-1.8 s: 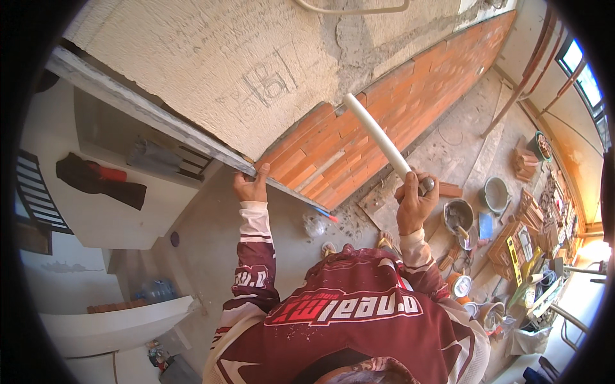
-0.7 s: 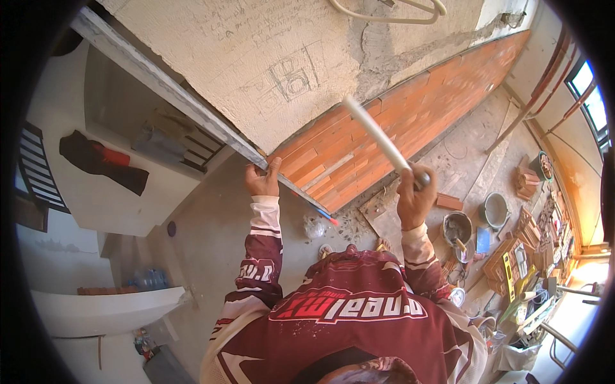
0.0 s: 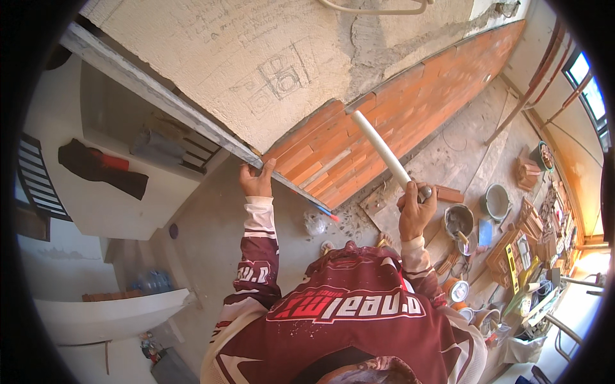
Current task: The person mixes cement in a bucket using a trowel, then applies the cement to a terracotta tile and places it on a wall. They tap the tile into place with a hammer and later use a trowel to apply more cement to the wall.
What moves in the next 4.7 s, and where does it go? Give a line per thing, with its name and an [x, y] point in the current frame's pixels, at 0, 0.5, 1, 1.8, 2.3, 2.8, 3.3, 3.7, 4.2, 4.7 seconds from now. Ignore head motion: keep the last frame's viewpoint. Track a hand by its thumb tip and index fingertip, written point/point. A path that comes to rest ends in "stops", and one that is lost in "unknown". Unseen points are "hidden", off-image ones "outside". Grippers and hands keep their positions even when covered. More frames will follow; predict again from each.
hammer with white handle: [393, 161] [401, 132] [351, 71] [345, 76] [344, 77] [342, 74] [341, 64] [339, 72] [343, 71] [402, 122]
right hand: [412, 183]/[415, 187] [424, 144]/[430, 140] [357, 45]/[364, 36] [341, 47]/[345, 40] [340, 45]/[344, 39] [338, 39]/[341, 33] [334, 33]/[339, 28] [332, 37]/[334, 33] [334, 35]/[336, 32] [432, 116]/[434, 114]

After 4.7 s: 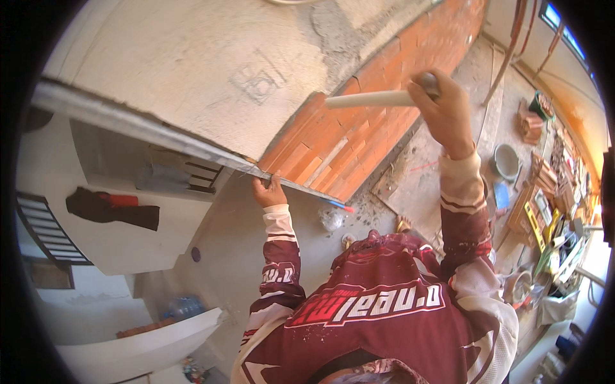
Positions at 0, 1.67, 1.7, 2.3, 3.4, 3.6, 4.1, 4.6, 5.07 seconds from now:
hammer with white handle: [386, 98] [345, 175] [345, 174] [335, 181] [339, 182] [332, 185] [382, 209] [376, 192] [427, 236]
left hand: [278, 170]/[264, 167] [274, 161]/[256, 166] [277, 159]/[258, 165] [278, 151]/[260, 162] [282, 153]/[264, 163] [278, 156]/[260, 166] [287, 161]/[272, 163] [291, 161]/[276, 164] [326, 229]/[315, 223]
right hand: [416, 85]/[417, 83] [362, 184]/[370, 183] [361, 185]/[369, 184] [351, 195]/[359, 193] [350, 200]/[359, 198] [351, 200]/[359, 198] [392, 220]/[398, 220] [388, 205]/[394, 206] [441, 242]/[442, 244]

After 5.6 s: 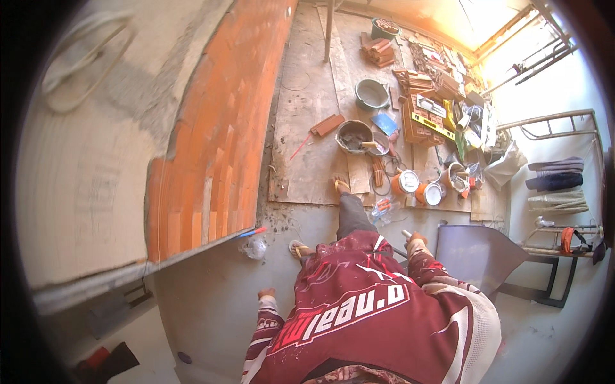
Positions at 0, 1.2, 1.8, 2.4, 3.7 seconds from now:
hammer with white handle: [408, 236] [353, 177] [353, 177] [353, 177] hidden
trowel with wooden handle: [365, 144] [365, 144] [359, 145] [360, 157] [227, 148]
left hand: [279, 290]/[275, 289] [299, 243]/[295, 246] [305, 243]/[301, 246] [321, 232]/[314, 237] [316, 291]/[313, 295]
right hand: [412, 235]/[412, 237] [368, 170]/[366, 173] [366, 158]/[368, 156] [370, 158]/[371, 164] [261, 148]/[266, 148]

